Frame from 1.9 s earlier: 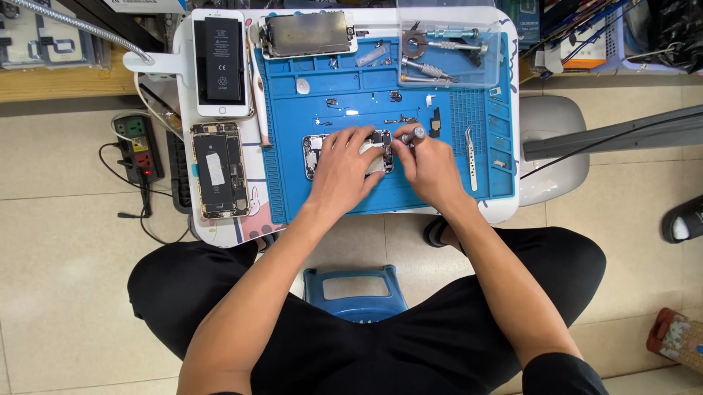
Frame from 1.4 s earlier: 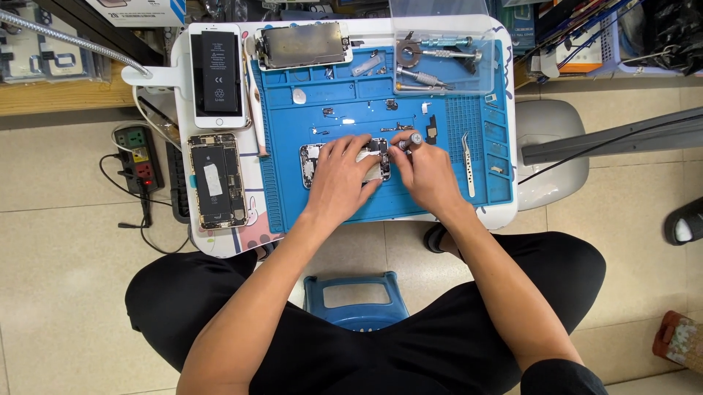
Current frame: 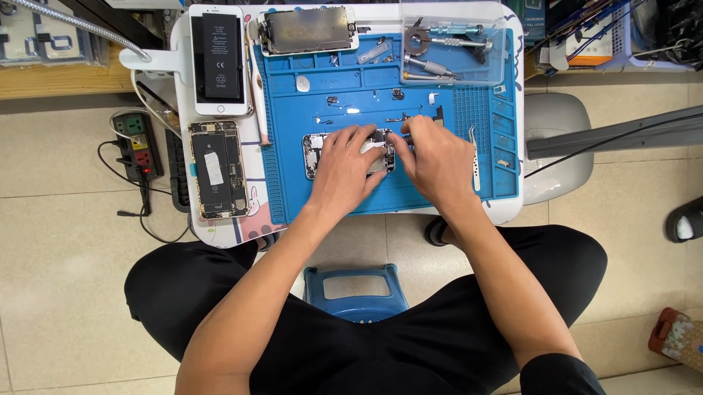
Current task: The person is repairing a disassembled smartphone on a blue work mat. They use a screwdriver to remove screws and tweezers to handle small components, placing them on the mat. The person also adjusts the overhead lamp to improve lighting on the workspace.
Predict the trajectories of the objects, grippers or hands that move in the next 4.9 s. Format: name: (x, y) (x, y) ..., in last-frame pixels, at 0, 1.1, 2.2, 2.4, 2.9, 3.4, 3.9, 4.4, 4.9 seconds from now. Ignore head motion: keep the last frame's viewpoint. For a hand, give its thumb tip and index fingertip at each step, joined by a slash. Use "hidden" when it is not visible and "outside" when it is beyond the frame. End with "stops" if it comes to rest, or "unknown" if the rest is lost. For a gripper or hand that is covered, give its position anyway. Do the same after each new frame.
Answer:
right hand: (395, 134)/(408, 130) (402, 136)/(398, 129) (407, 138)/(401, 130) (398, 143)/(402, 128) (401, 147)/(401, 132) stops

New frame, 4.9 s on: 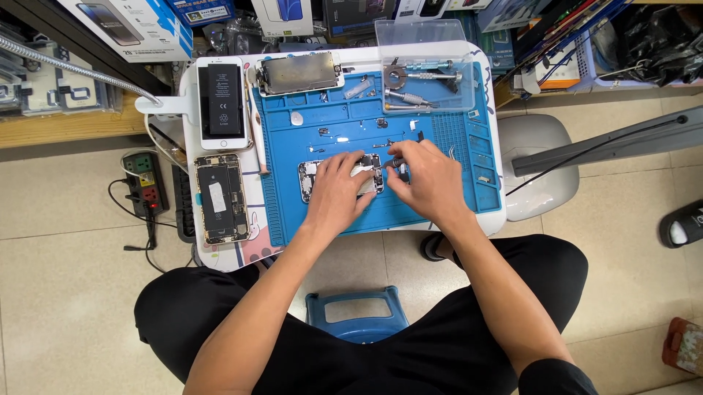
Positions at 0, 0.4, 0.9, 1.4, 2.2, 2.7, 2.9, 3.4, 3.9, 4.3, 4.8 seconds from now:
silver precision screwdriver: (395, 162) (397, 163) (396, 162) (397, 161) (451, 85) (431, 89) (430, 91) stops
curved metal tweezers: (453, 168) (453, 168) (453, 168) (453, 168) (453, 168) (453, 168) (453, 168) (453, 168) (467, 177) (464, 187) (448, 177)
right hand: (389, 167)/(390, 152) (389, 167)/(391, 154) (389, 167)/(391, 154) (389, 166)/(392, 154) (446, 91)/(448, 80) (429, 93)/(427, 85) (437, 91)/(432, 86) (451, 179)/(461, 160) (456, 176)/(453, 161) (457, 168)/(445, 164) (426, 168)/(431, 155)

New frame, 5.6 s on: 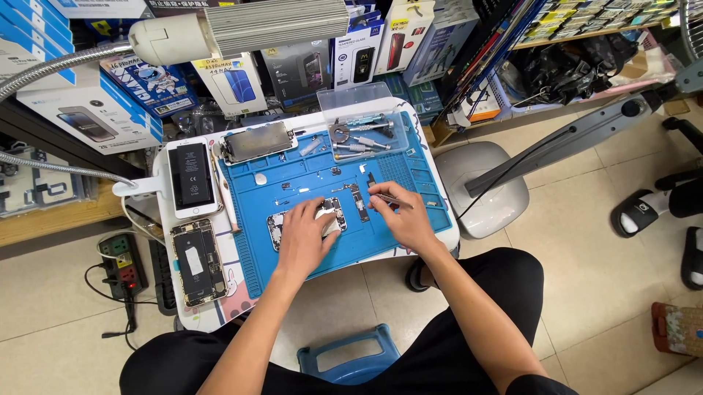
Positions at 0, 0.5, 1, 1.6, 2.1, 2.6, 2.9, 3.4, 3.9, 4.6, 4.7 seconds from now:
curved metal tweezers: (389, 200) (393, 199) hidden hidden hidden (414, 203) (394, 197) (349, 207) stops
right hand: (373, 196)/(368, 192) (376, 192)/(369, 195) outside outside (413, 252)/(375, 269) (400, 205)/(403, 206) (376, 201)/(381, 203) (341, 207)/(346, 210) stops

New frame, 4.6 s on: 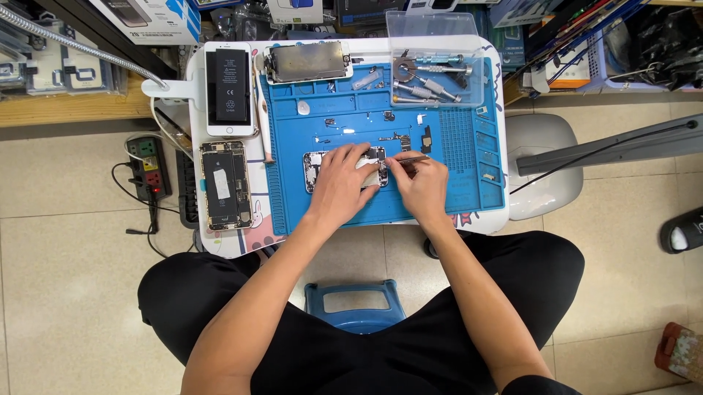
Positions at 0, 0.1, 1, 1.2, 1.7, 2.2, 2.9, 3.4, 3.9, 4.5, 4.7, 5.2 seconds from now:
curved metal tweezers: (404, 160) (405, 161) (419, 163) (417, 164) (421, 163) (432, 163) (431, 180) (417, 181) stops
left hand: (375, 187)/(376, 169) (375, 188)/(376, 169) (377, 169)/(380, 168) (378, 170)/(382, 167) (378, 168)/(380, 168) (380, 166)/(381, 166) (371, 169)/(374, 166) (369, 172)/(371, 169) (375, 175)/(377, 172) (380, 173)/(383, 171) stops
right hand: (390, 159)/(392, 163) (391, 159)/(392, 163) (394, 166)/(394, 168) (393, 165)/(392, 167) (397, 164)/(397, 166) (406, 162)/(407, 155) (397, 180)/(396, 173) (384, 179)/(385, 176) (390, 179)/(389, 176) (393, 180)/(392, 177) stops

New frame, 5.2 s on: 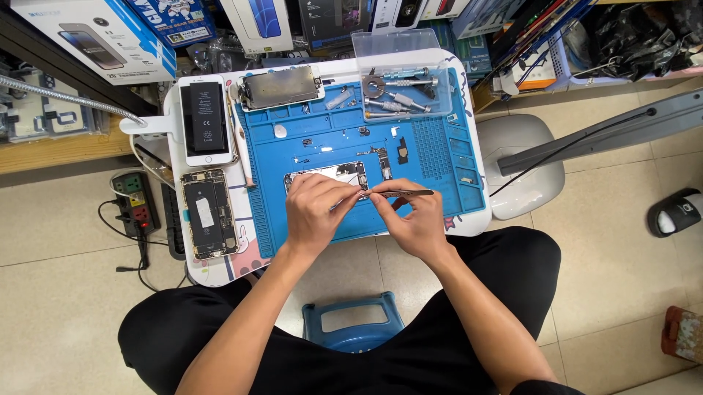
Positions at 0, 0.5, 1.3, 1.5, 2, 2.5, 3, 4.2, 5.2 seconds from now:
curved metal tweezers: (398, 193) (400, 185) (402, 183) (406, 183) (408, 183) (405, 184) stops

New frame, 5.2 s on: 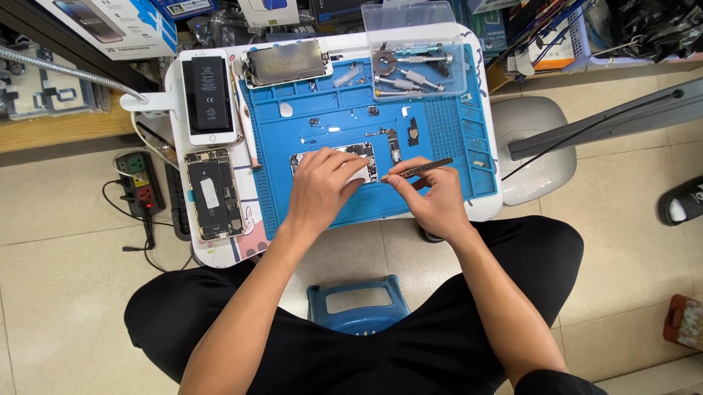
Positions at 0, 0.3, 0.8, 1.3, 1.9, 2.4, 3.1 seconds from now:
curved metal tweezers: (416, 170) (398, 190) (390, 195) (388, 195) (442, 164) (442, 154) hidden
right hand: (391, 177)/(387, 173) (383, 195)/(377, 192) (375, 196)/(371, 193) (374, 195)/(369, 192) (424, 156)/(421, 152) (440, 163)/(437, 144) (426, 165)/(432, 143)

